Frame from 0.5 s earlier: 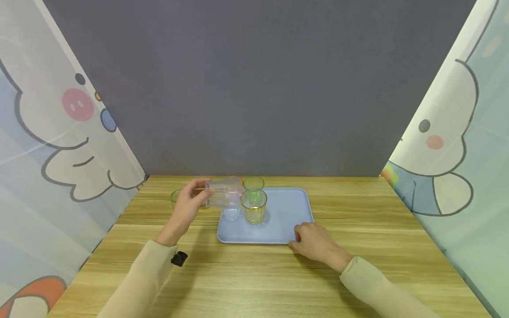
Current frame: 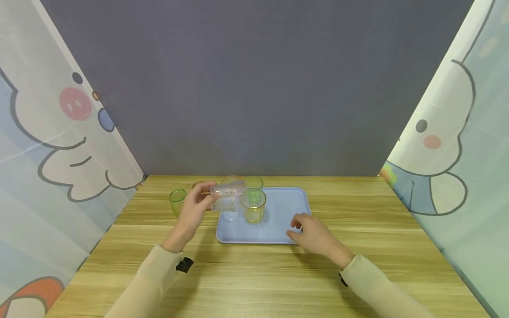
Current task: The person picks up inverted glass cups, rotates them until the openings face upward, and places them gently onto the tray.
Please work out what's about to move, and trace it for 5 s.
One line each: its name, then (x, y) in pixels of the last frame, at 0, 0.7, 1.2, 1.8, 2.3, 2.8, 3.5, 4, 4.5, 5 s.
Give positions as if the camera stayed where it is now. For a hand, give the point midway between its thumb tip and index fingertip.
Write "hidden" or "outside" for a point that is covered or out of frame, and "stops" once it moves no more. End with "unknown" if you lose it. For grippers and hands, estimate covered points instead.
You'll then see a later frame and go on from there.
clear glass cup: (228, 196) (238, 200) (244, 203) (254, 207) (261, 212) (264, 214) (267, 214) (269, 210) (274, 203) (275, 198)
left hand: (214, 191) (223, 195) (230, 197) (240, 201) (247, 206) (251, 208) (253, 207) (251, 201) (241, 195) (229, 186)
right hand: (290, 236) (287, 217) (287, 209) (287, 205) (281, 209) (280, 210) (281, 212) (283, 206) (287, 201) (291, 194)

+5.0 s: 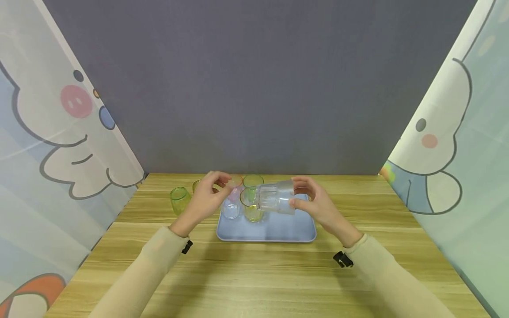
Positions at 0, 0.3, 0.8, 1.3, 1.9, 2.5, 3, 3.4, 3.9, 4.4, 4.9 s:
clear glass cup: (276, 197) (279, 193) (280, 189) (284, 187) (286, 187) (288, 190) (289, 188) (290, 185) (288, 176) (285, 172) (282, 172)
left hand: (229, 185) (224, 179) (218, 176) (211, 178) (207, 178) (204, 182) (203, 185) stops
right hand: (291, 193) (292, 188) (292, 183) (294, 182) (293, 182) (292, 186) (293, 184) (293, 181) (290, 171) (285, 168) (280, 169)

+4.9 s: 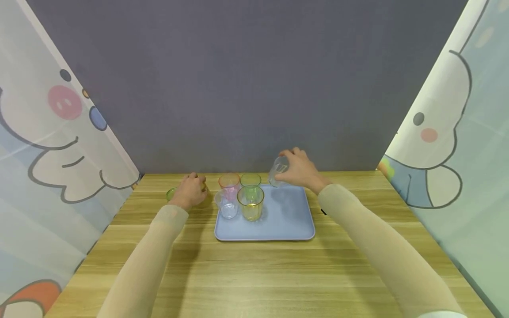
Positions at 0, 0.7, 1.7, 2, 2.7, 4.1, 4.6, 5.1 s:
clear glass cup: (280, 170) (280, 180) (273, 186) stops
right hand: (278, 167) (278, 174) (268, 181) (267, 180) (265, 180) (277, 191) stops

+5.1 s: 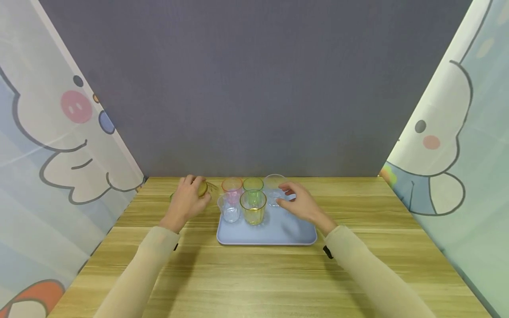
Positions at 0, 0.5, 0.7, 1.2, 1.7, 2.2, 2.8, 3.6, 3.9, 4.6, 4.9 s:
amber glass cup: (208, 191) (205, 187) (205, 185) (209, 181) (218, 184) (228, 189) (234, 191) (249, 201) (253, 203) (262, 207) (265, 209)
left hand: (202, 188) (197, 184) (196, 182) (200, 179) (208, 182) (214, 185) (220, 188) (234, 197) (239, 199) (248, 203) (251, 204)

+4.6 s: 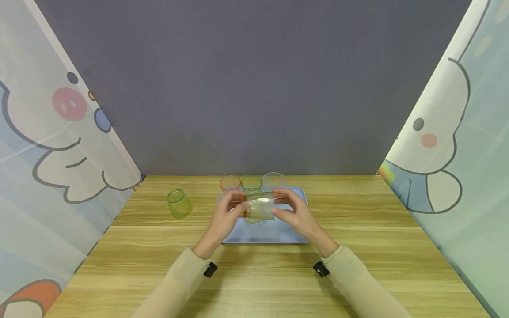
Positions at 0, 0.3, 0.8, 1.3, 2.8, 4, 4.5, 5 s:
amber glass cup: (260, 206) (263, 208) (265, 208) (265, 205) (277, 200) (290, 196) (294, 197) (297, 199)
left hand: (247, 202) (249, 203) (250, 203) (249, 201) (219, 193) (187, 183) (181, 182) (179, 188)
right hand: (272, 203) (274, 203) (275, 204) (275, 201) (286, 195) (293, 191) (296, 192) (296, 195)

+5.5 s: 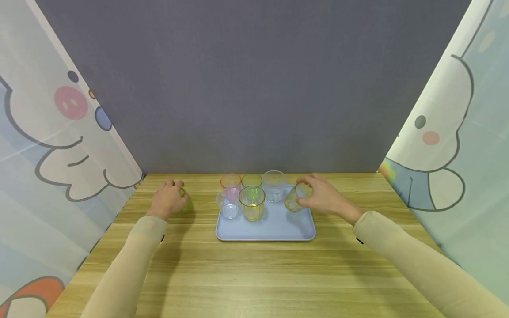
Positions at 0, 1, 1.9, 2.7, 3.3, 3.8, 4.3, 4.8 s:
amber glass cup: (298, 197) (297, 189) (297, 182) (296, 187) stops
right hand: (298, 192) (295, 186) stops

